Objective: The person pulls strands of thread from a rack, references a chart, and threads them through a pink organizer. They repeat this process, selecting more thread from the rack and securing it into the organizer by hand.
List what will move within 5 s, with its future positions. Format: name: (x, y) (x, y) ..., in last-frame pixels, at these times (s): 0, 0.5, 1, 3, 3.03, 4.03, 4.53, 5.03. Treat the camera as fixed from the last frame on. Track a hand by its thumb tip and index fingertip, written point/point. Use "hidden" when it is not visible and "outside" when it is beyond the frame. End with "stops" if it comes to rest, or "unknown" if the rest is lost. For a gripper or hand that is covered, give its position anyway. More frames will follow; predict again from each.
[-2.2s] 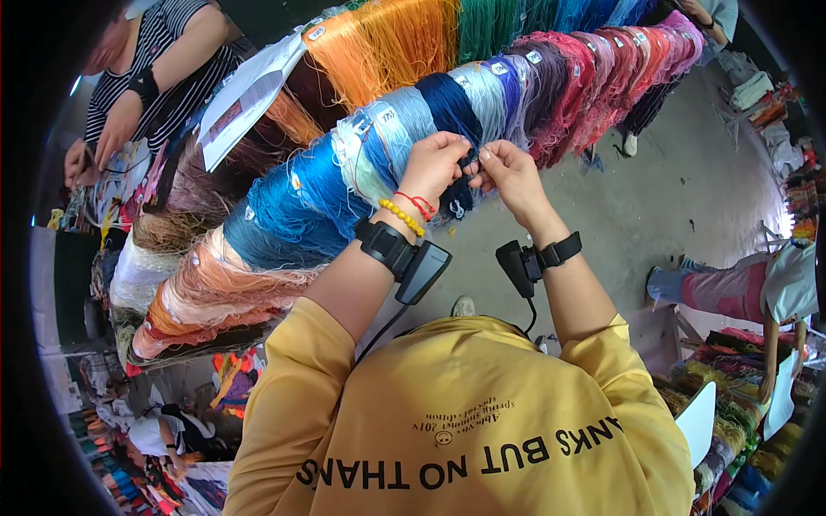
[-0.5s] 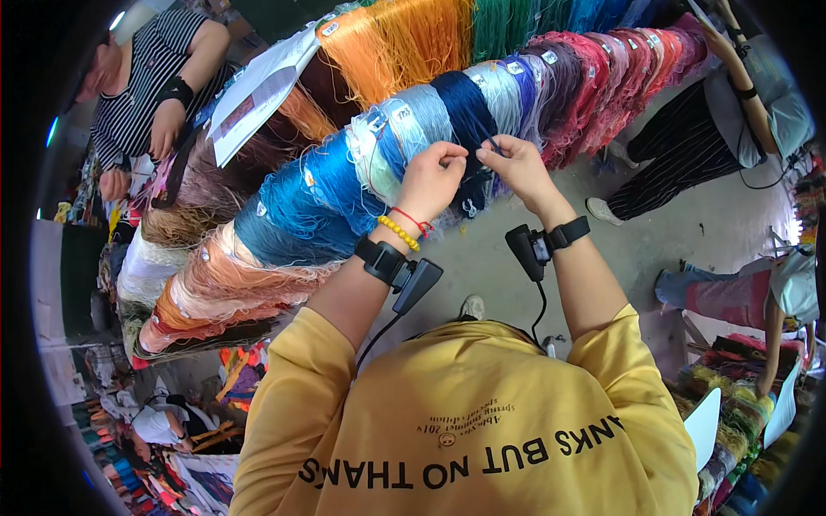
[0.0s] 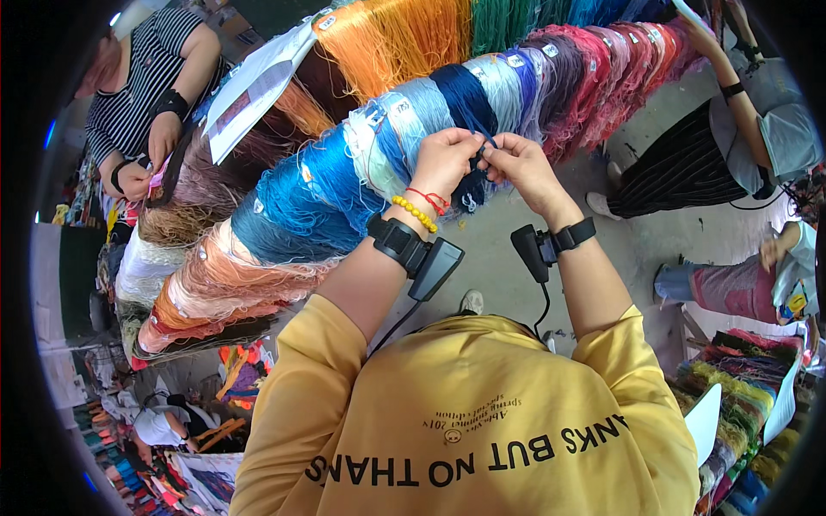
navy blue thread strands: (485, 144) (488, 139) (491, 125) (498, 131) stops
left hand: (482, 136)/(485, 142) (474, 136)/(484, 141) (475, 105)/(473, 57) (463, 93)/(439, 68) (463, 93)/(439, 68) (476, 134)/(476, 139) (472, 140)/(471, 146) (479, 116)/(467, 64)
right hand: (484, 150)/(483, 154) (489, 148)/(486, 152) (491, 127)/(496, 150) (479, 133)/(480, 134) (480, 134)/(481, 136) (486, 139)/(482, 143) (494, 138)/(488, 143) (493, 137)/(499, 153)

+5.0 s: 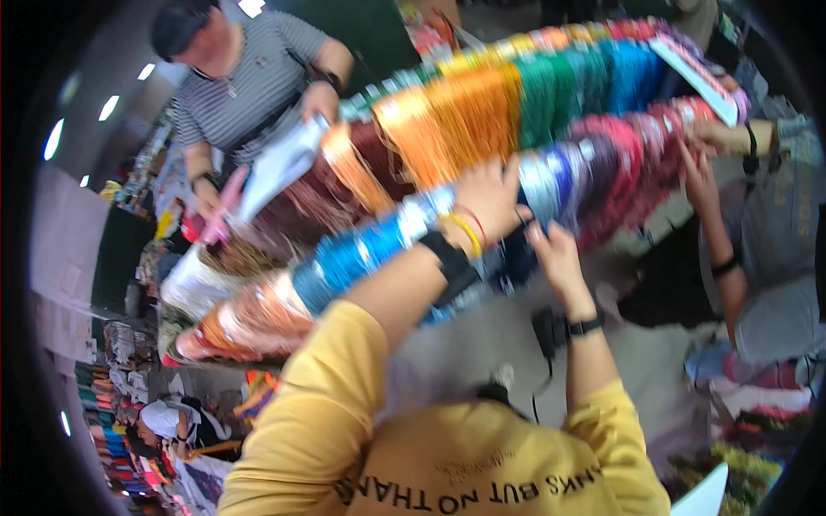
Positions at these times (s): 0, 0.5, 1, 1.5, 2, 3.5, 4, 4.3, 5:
navy blue thread strands: (533, 227) (603, 364) (567, 439) outside outside outside outside outside outside
left hand: (517, 210)/(508, 160) (514, 198)/(501, 153) (540, 400)/(571, 393) outside outside outside outside outside outside
right hand: (528, 229)/(533, 244) (603, 430)/(603, 433) (518, 458)/(526, 457) outside outside outside unknown

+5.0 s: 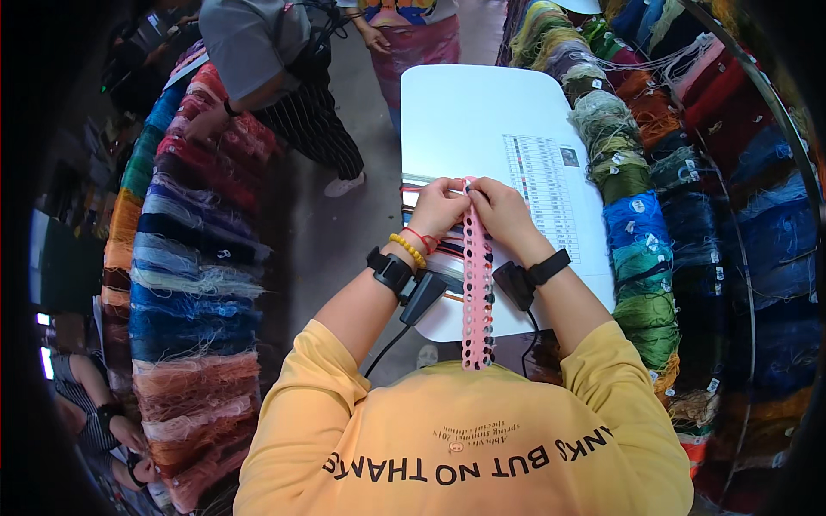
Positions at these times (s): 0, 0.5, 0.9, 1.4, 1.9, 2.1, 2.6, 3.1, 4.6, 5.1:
pink perforated thread organizer: (478, 275) (479, 278) (481, 281) (475, 288) (479, 285) (475, 288) (474, 281) (475, 308) (465, 278) (469, 274)
navy blue thread strands: (466, 192) (459, 196) (454, 200) (448, 204) (483, 209) (466, 224) (472, 256) (389, 214) (419, 214) (423, 207)
left hand: (470, 197)/(468, 188) (470, 199)/(474, 193) (472, 201)/(472, 202) (434, 210)/(433, 205) (447, 191)/(463, 199) (466, 203)/(480, 207) (451, 210)/(465, 225) (284, 206)/(274, 240) (464, 279)/(466, 272) (469, 274)/(469, 266)
right hand: (473, 191)/(475, 189) (473, 200)/(479, 196) (477, 199)/(482, 195) (482, 219)/(485, 205) (491, 215)/(499, 213) (467, 242)/(475, 237) (481, 200)/(479, 215) (503, 222)/(503, 242) (525, 269)/(527, 246) (517, 269)/(522, 242)

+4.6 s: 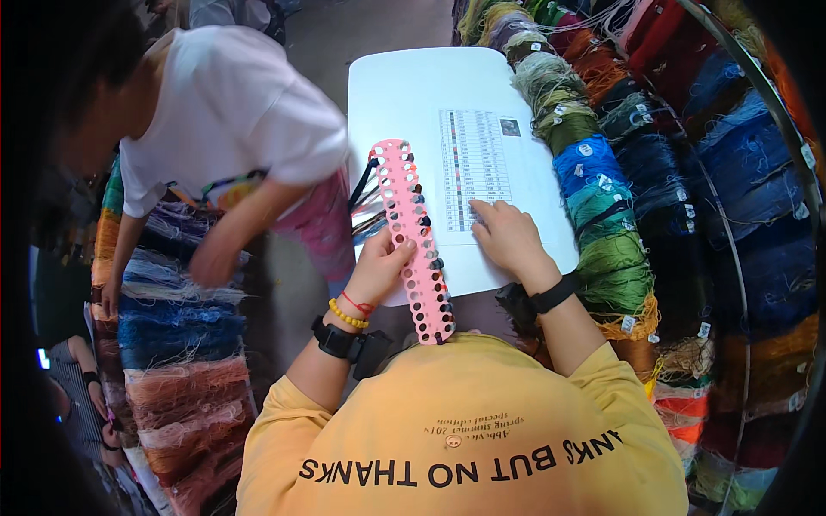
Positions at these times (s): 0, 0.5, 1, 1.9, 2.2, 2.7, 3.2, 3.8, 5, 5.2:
pink perforated thread organizer: (412, 240) (420, 236) (421, 234) (423, 239) (424, 239) (441, 217) (446, 250) (443, 262) stops
navy blue thread strands: (361, 184) (367, 180) (369, 178) (369, 180) (370, 176) (376, 156) (381, 177) (372, 185) hidden hidden
left hand: (413, 241)/(416, 236) (420, 238)/(421, 232) (422, 239)/(425, 231) (424, 240)/(425, 236) (424, 239)/(425, 236) (438, 215)/(435, 210) (441, 259)/(433, 235) (348, 315)/(344, 301) (256, 501)/(252, 496) outside/(241, 515)
right hand: (478, 228)/(478, 206) (470, 229)/(472, 203) (472, 230)/(473, 207) (474, 233)/(475, 210) (477, 239)/(477, 217) (485, 255)/(485, 232) (497, 269)/(496, 250) (474, 291)/(476, 279) (251, 483)/(244, 478) (242, 513)/(235, 508)

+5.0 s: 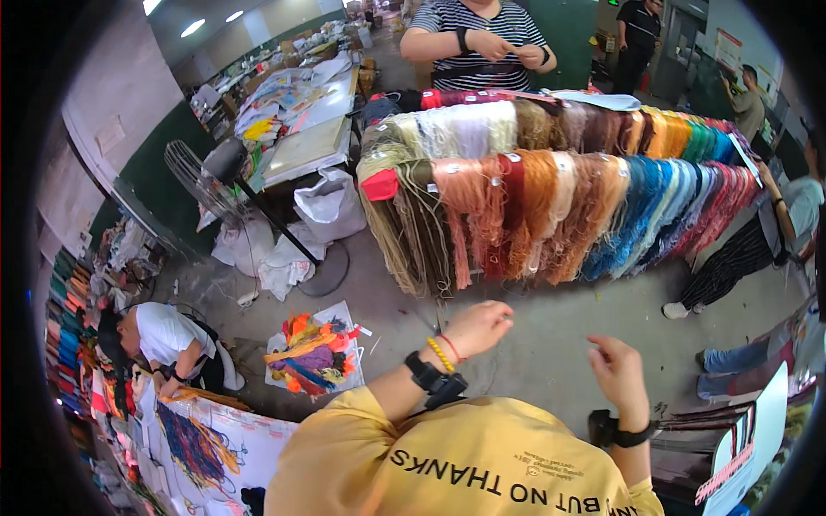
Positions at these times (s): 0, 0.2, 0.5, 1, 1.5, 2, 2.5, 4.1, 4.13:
pale beige-green thread strands: hidden hidden hidden hidden (387, 170) (401, 169) (400, 166) (415, 224) (414, 226)
left hand: (508, 324)/(508, 316) (437, 274)/(436, 270) (418, 227)/(409, 215) (371, 204)/(367, 201) (370, 180)/(368, 177) (375, 177)/(373, 162) (398, 176)/(397, 162) (405, 182)/(400, 157) (404, 181)/(398, 155)
right hand: (595, 354)/(596, 343) (512, 310)/(512, 298) (457, 264)/(456, 256) (416, 246)/(414, 240) (401, 176)/(405, 172) (404, 164)/(407, 168) (409, 163)/(407, 169) (435, 260)/(440, 268) (436, 265)/(441, 272)

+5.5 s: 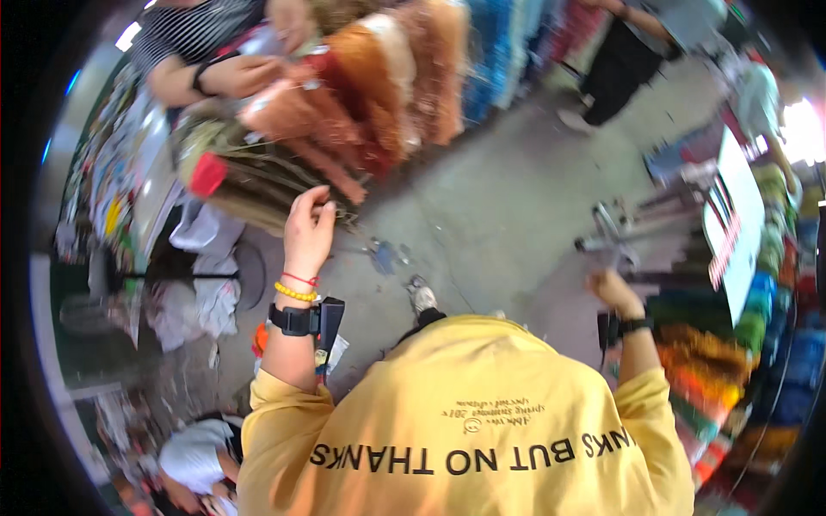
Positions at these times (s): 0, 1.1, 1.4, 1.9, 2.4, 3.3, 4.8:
pink perforated thread organizer: (725, 252) (725, 252) (725, 252) (725, 252) (716, 262) (714, 264) (723, 260)
pale beige-green thread strands: hidden (722, 237) (728, 261) (735, 289) (733, 232) (731, 231) (731, 251)
left hand: (340, 205)/(336, 187) (730, 234)/(720, 233) (731, 269)/(725, 266) (735, 274)/(728, 278) (731, 229)/(728, 233) (732, 227)/(728, 230) (744, 230)/(742, 233)
right hand: (593, 289)/(599, 291) (712, 252)/(707, 253) (714, 272)/(722, 243) (747, 296)/(746, 296) (739, 236)/(735, 236) (736, 235)/(733, 236) (742, 243)/(739, 244)

